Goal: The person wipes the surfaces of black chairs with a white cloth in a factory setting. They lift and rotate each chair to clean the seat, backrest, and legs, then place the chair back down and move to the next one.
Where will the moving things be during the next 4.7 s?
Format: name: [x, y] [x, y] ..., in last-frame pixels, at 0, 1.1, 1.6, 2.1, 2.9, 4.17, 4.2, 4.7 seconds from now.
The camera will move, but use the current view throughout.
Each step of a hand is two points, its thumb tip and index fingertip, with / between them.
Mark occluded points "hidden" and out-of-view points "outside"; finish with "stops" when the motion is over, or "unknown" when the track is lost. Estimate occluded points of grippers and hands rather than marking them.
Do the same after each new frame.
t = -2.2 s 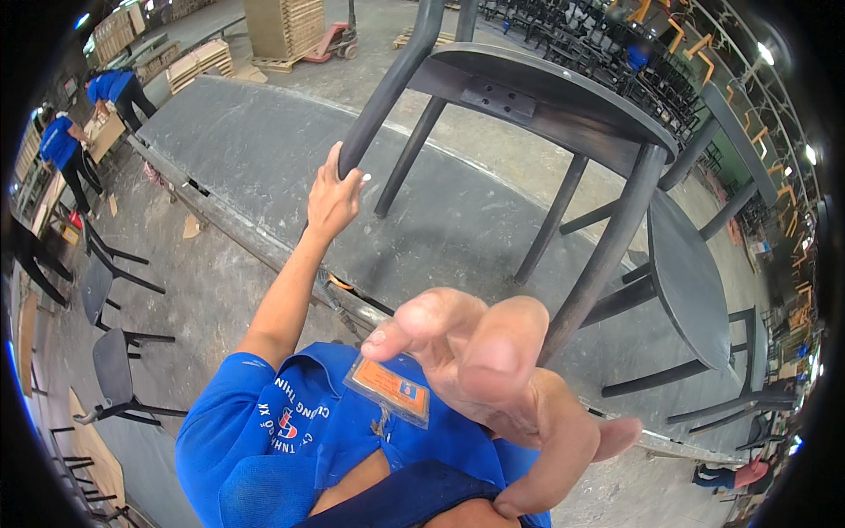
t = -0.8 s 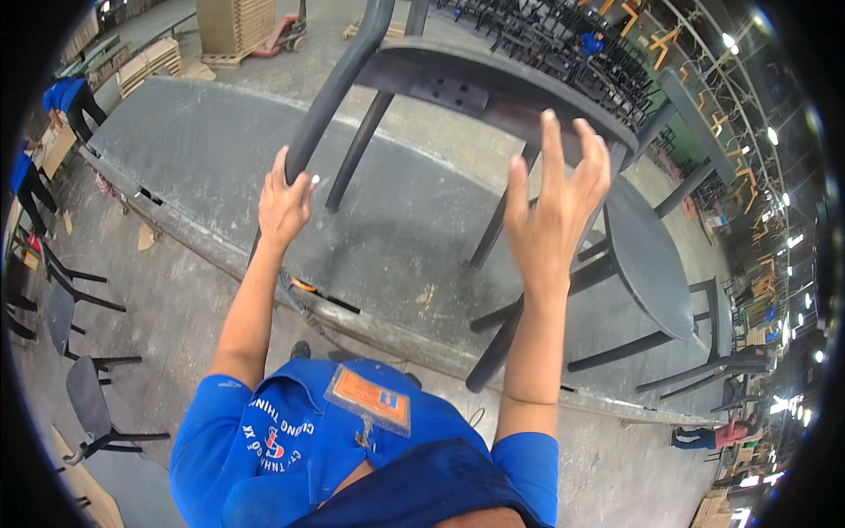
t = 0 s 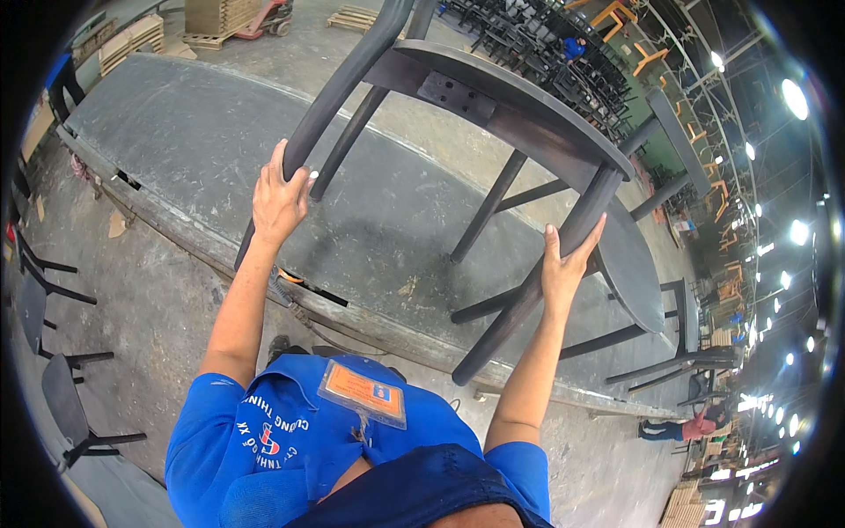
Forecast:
black wooden chair: [502, 108] [508, 103] [499, 104] [494, 80] [488, 101] [480, 120] stops
small white chalk piece: [313, 176] [297, 207] [289, 210] [272, 237] [240, 173] [237, 136] [239, 135] [250, 129]
left hand: [306, 181]/[304, 173] [296, 210]/[290, 203] [287, 214]/[281, 207] [272, 241]/[267, 234] [244, 176]/[240, 175] [250, 148]/[247, 136] [253, 148]/[249, 135] [281, 150]/[263, 128]
right hand: [552, 224]/[601, 214] [500, 307]/[520, 322] [511, 287]/[531, 297] [499, 302]/[518, 308] [465, 338]/[479, 341] [443, 347]/[471, 346] [442, 348]/[469, 347] [437, 352]/[454, 355]

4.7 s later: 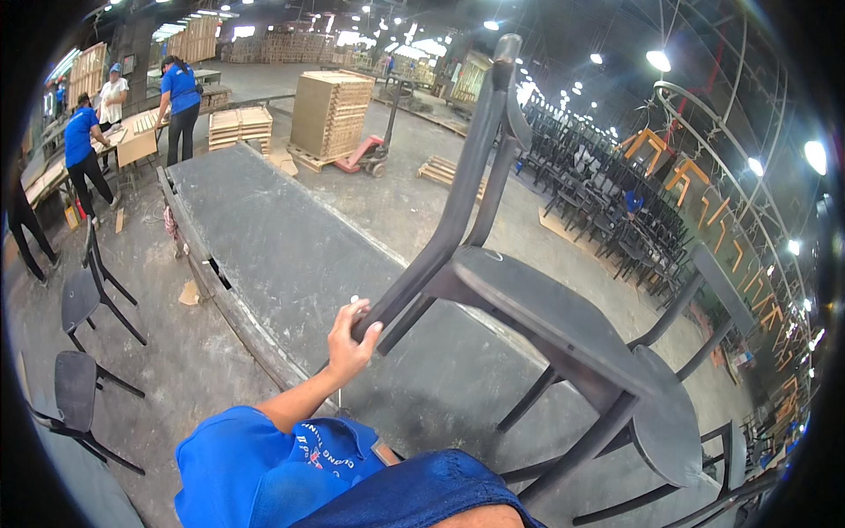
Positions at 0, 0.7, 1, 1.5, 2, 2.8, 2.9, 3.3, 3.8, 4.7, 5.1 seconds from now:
black wooden chair: [548, 317] [553, 294] [553, 299] [552, 299] [547, 302] [541, 302] [540, 300] [536, 289] [536, 285] [538, 291] [538, 302]
small white chalk piece: [354, 300] [372, 278] [381, 218] [437, 112] [495, 19] hidden hidden hidden hidden hidden hidden
left hand: [377, 326]/[365, 302] [391, 305]/[382, 281] [398, 231]/[392, 213] [500, 50]/[494, 30] [499, 44]/[496, 26] [507, 51]/[499, 29] [512, 55]/[503, 29] [506, 71]/[503, 45] [497, 67]/[500, 49] [478, 57]/[482, 39] [464, 51]/[469, 38]
right hand: [474, 510]/[490, 513] [498, 497]/[523, 501] [521, 480]/[555, 481] [514, 485]/[533, 479] [513, 484]/[534, 481] [513, 484]/[536, 482] [517, 484]/[536, 484] [519, 479]/[543, 473] [517, 477]/[534, 477] [507, 478]/[528, 477] [495, 485]/[516, 484]

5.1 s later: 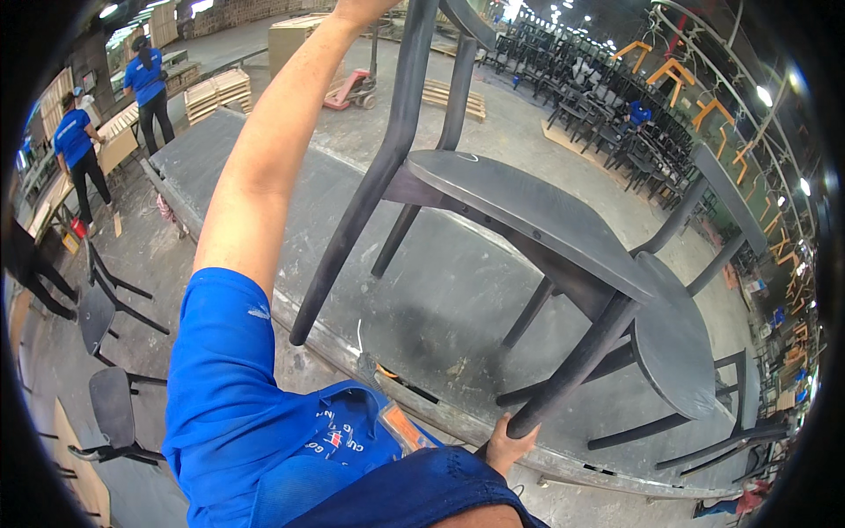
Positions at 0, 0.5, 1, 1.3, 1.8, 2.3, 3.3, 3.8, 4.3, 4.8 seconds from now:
black wooden chair: [528, 222] [518, 262] [480, 261] [460, 250] [465, 237] [443, 232] [425, 222] [441, 124] [440, 77] [435, 81]
small white chalk piece: hidden hidden hidden hidden [350, 8] [283, 218] [270, 198] [263, 186] [267, 146] [263, 200]
left hand: outside outside outside outside outside/[350, 2] [284, 220]/[280, 208] [318, 315]/[312, 305] [282, 196]/[260, 183] [297, 160]/[278, 143] [280, 212]/[267, 192]
right hand: [507, 414]/[528, 413] [491, 433]/[505, 435] [480, 448]/[483, 455] [443, 434]/[449, 439] [347, 345]/[361, 345] [353, 337]/[368, 325] [531, 309]/[519, 302] [529, 274]/[524, 279] [512, 215]/[526, 218] [530, 190]/[532, 204]

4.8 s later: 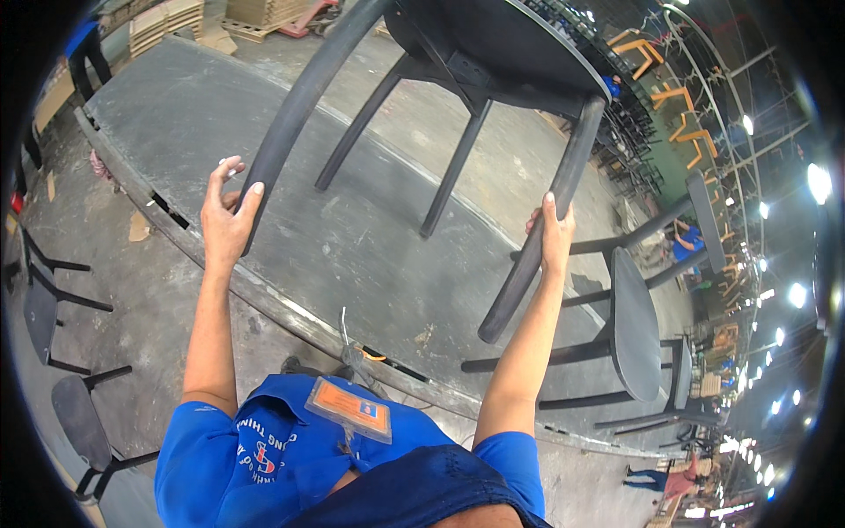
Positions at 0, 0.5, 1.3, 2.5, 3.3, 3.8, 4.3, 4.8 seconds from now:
black wooden chair: [495, 53] [490, 56] [481, 53] [477, 81] [488, 111] [482, 67] [498, 122] [486, 146]
small white chalk piece: [231, 169] [211, 196] [208, 220] [218, 155] [203, 153] [194, 152] [204, 125] [186, 137]
left hand: [255, 186]/[236, 158] [245, 218]/[226, 192] [241, 243]/[220, 218] [249, 175]/[235, 153] [277, 125]/[252, 98] [232, 164]/[203, 142] [253, 134]/[216, 112] [279, 82]/[249, 58]
right hand: [554, 193]/[547, 203] [575, 210]/[546, 217] [589, 134]/[622, 141] [516, 231]/[530, 229] [511, 266]/[507, 253] [494, 281]/[493, 267] [485, 283]/[483, 269] [511, 226]/[505, 216]

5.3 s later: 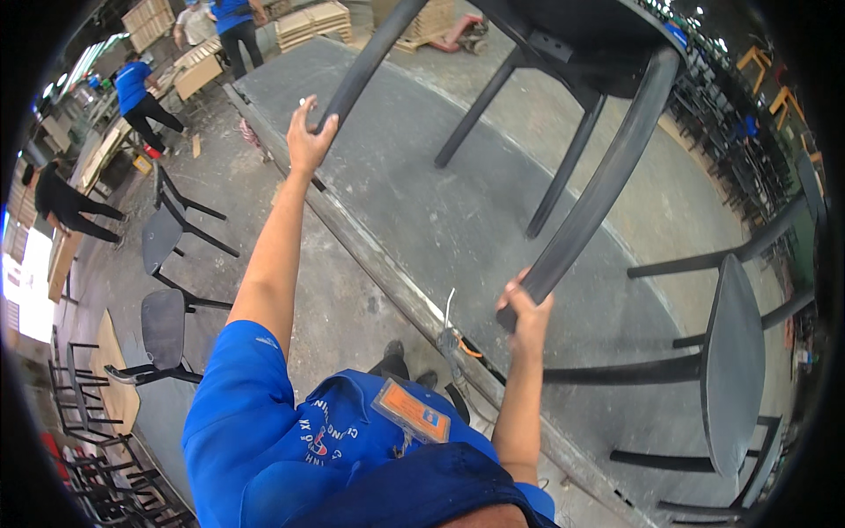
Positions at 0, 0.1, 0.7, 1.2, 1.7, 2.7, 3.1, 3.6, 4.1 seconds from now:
black wooden chair: [574, 40] [555, 34] [541, 35] [485, 44] [419, 59] [512, 24] [515, 21] [491, 37] [527, 55]
small white chalk piece: [302, 102] [280, 119] [371, 193] [256, 195] [246, 207] [323, 106] [318, 92] outside hidden
left hand: [336, 116]/[313, 97] [319, 124]/[289, 110] [437, 270]/[382, 185] [323, 217]/[267, 181] [288, 230]/[255, 199] [365, 130]/[332, 104] [348, 105]/[332, 87] outside [378, 47]/[350, 33]
right hand: [508, 284]/[518, 276] [471, 294]/[486, 285] [339, 286]/[357, 265] [484, 235]/[505, 229] [564, 172]/[528, 170] [627, 152]/[643, 164] [597, 180]/[626, 184] [570, 208]/[609, 207] [539, 270]/[546, 262]

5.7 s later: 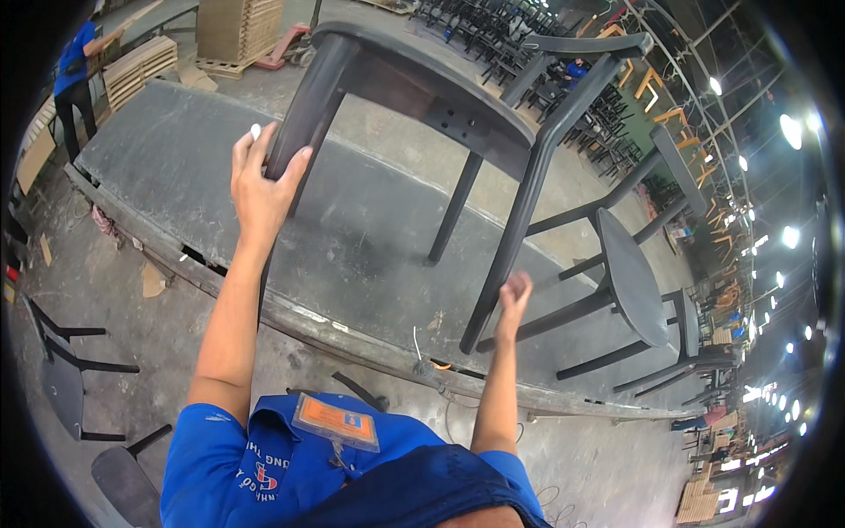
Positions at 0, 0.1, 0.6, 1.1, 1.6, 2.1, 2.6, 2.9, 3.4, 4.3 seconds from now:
black wooden chair: [429, 99] [424, 102] [364, 183] [270, 269] [238, 418] outside outside outside outside outside
small white chalk piece: [255, 131] [227, 127] [210, 162] hidden hidden hidden hidden hidden hidden outside
left hand: [306, 145]/[273, 121] [274, 139]/[250, 115] [182, 143]/[202, 145] [188, 191]/[193, 182] [189, 380]/[221, 354] [214, 501]/[234, 480] outside outside outside outside
right hand: [503, 288]/[520, 274] [566, 227]/[577, 214] [709, 162]/[673, 125] [753, 300]/[709, 242] outside unknown

